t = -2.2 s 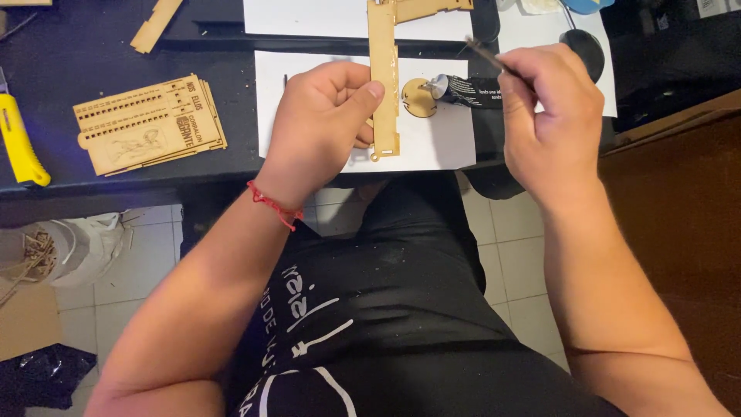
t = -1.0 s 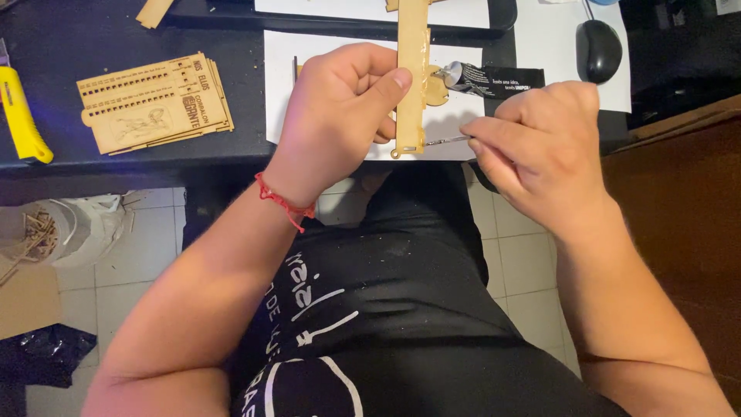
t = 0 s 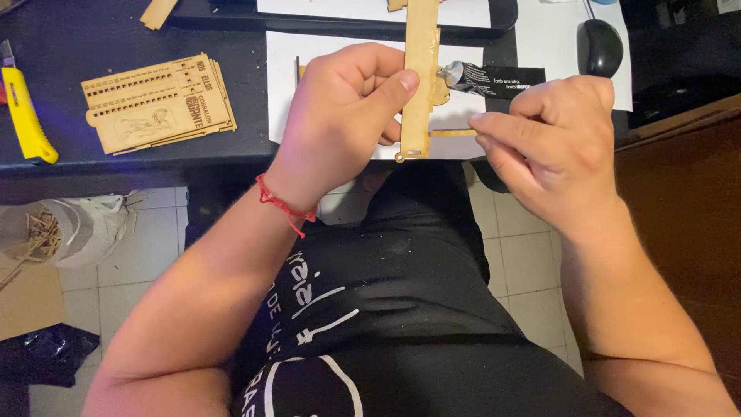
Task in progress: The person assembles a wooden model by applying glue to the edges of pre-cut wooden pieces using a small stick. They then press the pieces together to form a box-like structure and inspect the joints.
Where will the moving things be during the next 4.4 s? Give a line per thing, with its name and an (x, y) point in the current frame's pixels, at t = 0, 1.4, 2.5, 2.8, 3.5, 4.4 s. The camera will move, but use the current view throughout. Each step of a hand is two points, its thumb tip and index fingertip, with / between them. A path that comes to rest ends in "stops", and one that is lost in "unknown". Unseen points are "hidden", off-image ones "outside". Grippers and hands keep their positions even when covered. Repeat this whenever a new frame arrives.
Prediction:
long notched wooden strip with eyelet: (420, 70) (448, 94) (442, 115) (436, 109) (433, 113) (385, 91)
thin wooden applicator stick: (465, 132) (467, 153) (509, 142) (488, 150) (509, 76) (452, 102)
left hand: (414, 78)/(421, 84) (438, 111)/(452, 129) (428, 132)/(426, 146) (425, 122)/(422, 139) (417, 126)/(419, 136) (380, 100)/(387, 110)
right hand: (482, 123)/(474, 122) (478, 144)/(471, 139) (528, 131)/(524, 129) (513, 135)/(503, 133) (527, 78)/(520, 73) (463, 113)/(455, 132)

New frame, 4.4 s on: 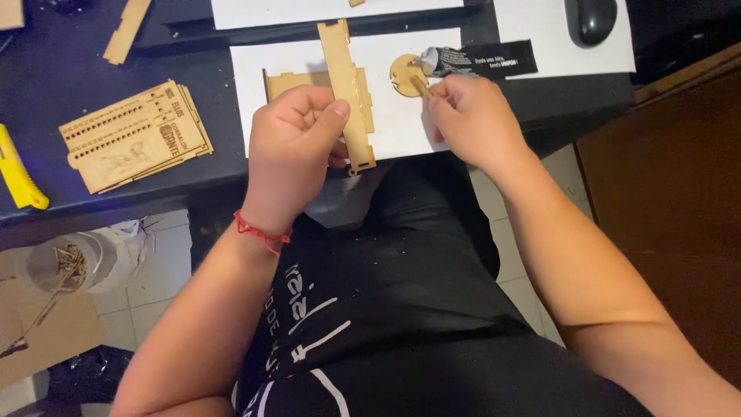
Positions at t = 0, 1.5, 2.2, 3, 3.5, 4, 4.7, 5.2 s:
long notched wooden strip with eyelet: (346, 96) (347, 110) (376, 117) (371, 115) (372, 118) (378, 122) (376, 125) (380, 128)
thin wooden applicator stick: (426, 94) (430, 68) (425, 104) (429, 133) (428, 117) (427, 121) (428, 115) (427, 109)
left hand: (341, 107)/(352, 115) (340, 123)/(347, 127) (367, 125)/(385, 127) (360, 125)/(371, 130) (360, 129)/(372, 134) (367, 139)/(369, 150) (365, 141)/(370, 149) (366, 145)/(370, 159)
right hand: (439, 103)/(434, 125) (442, 80)/(434, 86) (433, 107)/(425, 99) (429, 131)/(423, 127) (438, 118)/(429, 114) (441, 115)/(433, 115) (443, 109)/(430, 108) (444, 88)/(436, 103)

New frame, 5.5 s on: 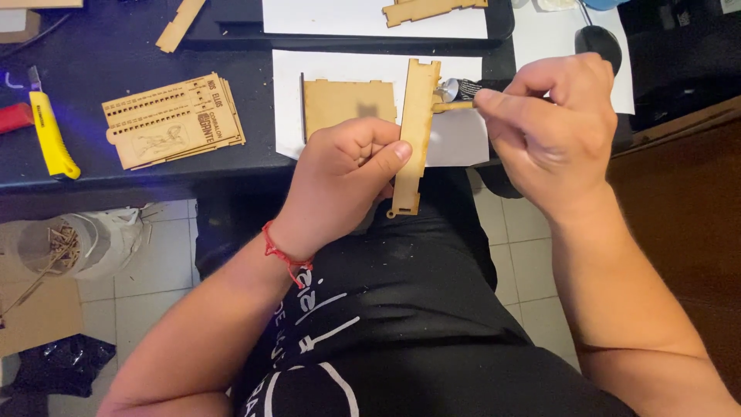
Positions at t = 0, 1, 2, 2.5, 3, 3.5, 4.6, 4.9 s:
long notched wooden strip with eyelet: (416, 137) (426, 157) (422, 167) (415, 136) (423, 137) (424, 143) (424, 170) (415, 163)
thin wooden applicator stick: (467, 105) (467, 114) (475, 135) (478, 170) (467, 162) (467, 127) (474, 124) (510, 144)
left hand: (403, 149)/(406, 157) (416, 163)/(415, 189) (414, 176)/(428, 187) (405, 147)/(402, 162) (413, 153)/(405, 170) (414, 158)/(408, 173) (416, 178)/(434, 182) (407, 172)/(409, 175)
right hand: (488, 88)/(479, 102) (475, 116)/(466, 108) (486, 140)/(468, 129) (493, 152)/(490, 158) (478, 146)/(476, 152) (481, 115)/(477, 119) (481, 130)/(469, 122) (515, 152)/(491, 149)

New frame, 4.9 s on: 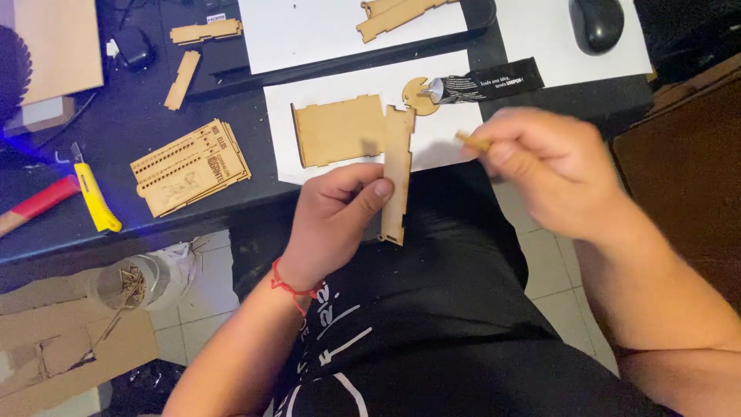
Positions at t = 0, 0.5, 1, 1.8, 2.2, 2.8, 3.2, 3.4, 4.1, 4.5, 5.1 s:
long notched wooden strip with eyelet: (397, 174) (411, 176) (402, 178) (401, 175) (209, 132) (201, 109) (299, 76) (294, 80) (261, 85) (263, 92) (222, 56)
thin wooden applicator stick: (478, 144) (453, 110) (443, 114) (477, 117) (447, 114) (439, 108) (460, 110) stops
rectangular wooden panel with side wall: (339, 131) (339, 131) (339, 131) (339, 131) (339, 131) (339, 131) (339, 131) (346, 123) (344, 124) (349, 107) (343, 117)
left hand: (389, 184)/(395, 186) (402, 187)/(397, 202) (395, 188)/(391, 204) (390, 184)/(387, 200) (215, 154)/(219, 153) (197, 124)/(208, 124) (293, 87)/(302, 98) (287, 91)/(296, 96) (257, 97)/(263, 91) (255, 101)/(259, 95) (230, 79)/(230, 73)
right hand: (487, 150)/(465, 149) (472, 102)/(461, 95) (455, 109)/(444, 102) (481, 116)/(477, 110) (455, 123)/(452, 111) (460, 113)/(442, 104) (392, 142)/(406, 135) (387, 138)/(388, 122) (377, 116)/(386, 91) (387, 96)/(390, 95) (388, 119)/(394, 111)

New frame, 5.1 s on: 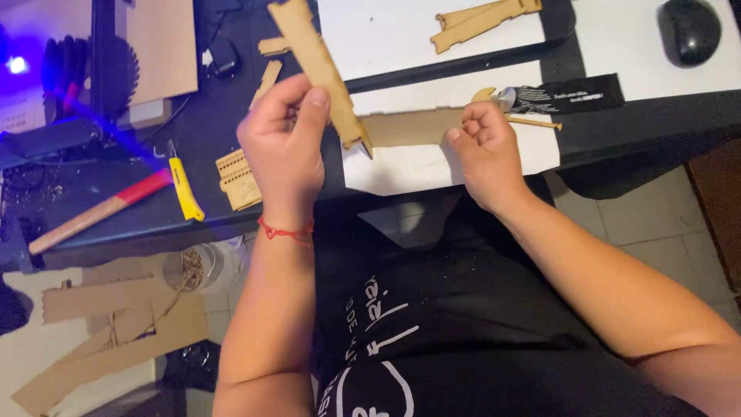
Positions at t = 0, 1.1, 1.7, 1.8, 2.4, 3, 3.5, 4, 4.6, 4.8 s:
long notched wooden strip with eyelet: (318, 72) (412, 128) (415, 128) (415, 127) (414, 127) (413, 130) (422, 132) (425, 128) (421, 125) (419, 121)
rectangular wooden panel with side wall: (411, 126) (431, 144) (432, 144) (433, 143) (431, 144) (431, 147) (437, 147) (437, 141) (415, 142) (412, 138)
left hand: (323, 92)/(322, 86) (399, 134)/(415, 131) (400, 129)/(414, 132) (401, 131)/(416, 130) (404, 136)/(417, 132) (401, 136)/(414, 134) (402, 126)/(401, 147) (413, 129)/(414, 135) (384, 155)/(343, 92) (383, 148)/(357, 101)
right hand: (455, 130)/(462, 122) (445, 137)/(450, 133) (446, 140)/(448, 132) (446, 141)/(448, 133) (446, 141)/(435, 135) (444, 143)/(434, 136) (449, 145)/(435, 135) (447, 141)/(436, 132) (461, 136)/(452, 113) (467, 140)/(471, 93)

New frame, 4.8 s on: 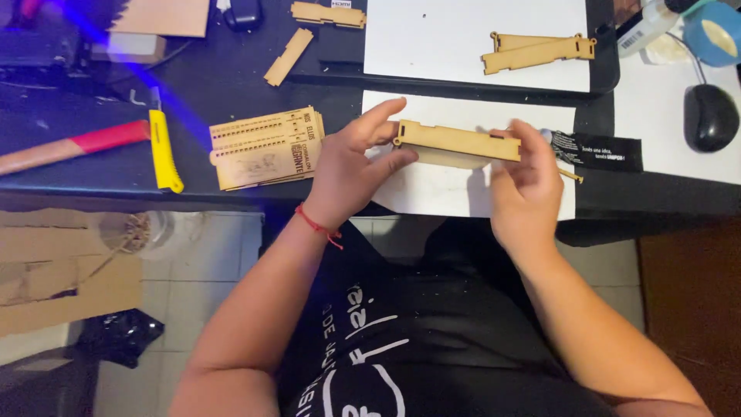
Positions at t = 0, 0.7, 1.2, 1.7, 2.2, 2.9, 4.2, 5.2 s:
long notched wooden strip with eyelet: (457, 141) (411, 146) (414, 149) (412, 137) (414, 134) (424, 140) (458, 153) (430, 189)
rectangular wooden panel with side wall: (449, 159) (388, 155) (390, 155) (384, 146) (387, 137) (426, 133) (463, 142) (474, 124)
left hand: (413, 161)/(398, 102) (413, 166)/(414, 134) (417, 169)/(413, 133) (404, 138)/(412, 135) (408, 131)/(415, 132) (401, 134)/(417, 141) (393, 131)/(421, 116) (373, 137)/(392, 118)
right hand: (498, 173)/(520, 127) (426, 157)/(413, 149) (422, 156)/(416, 153) (421, 149)/(421, 151) (421, 147)/(419, 142) (434, 154)/(414, 146) (535, 192)/(523, 189) (485, 187)/(494, 119)

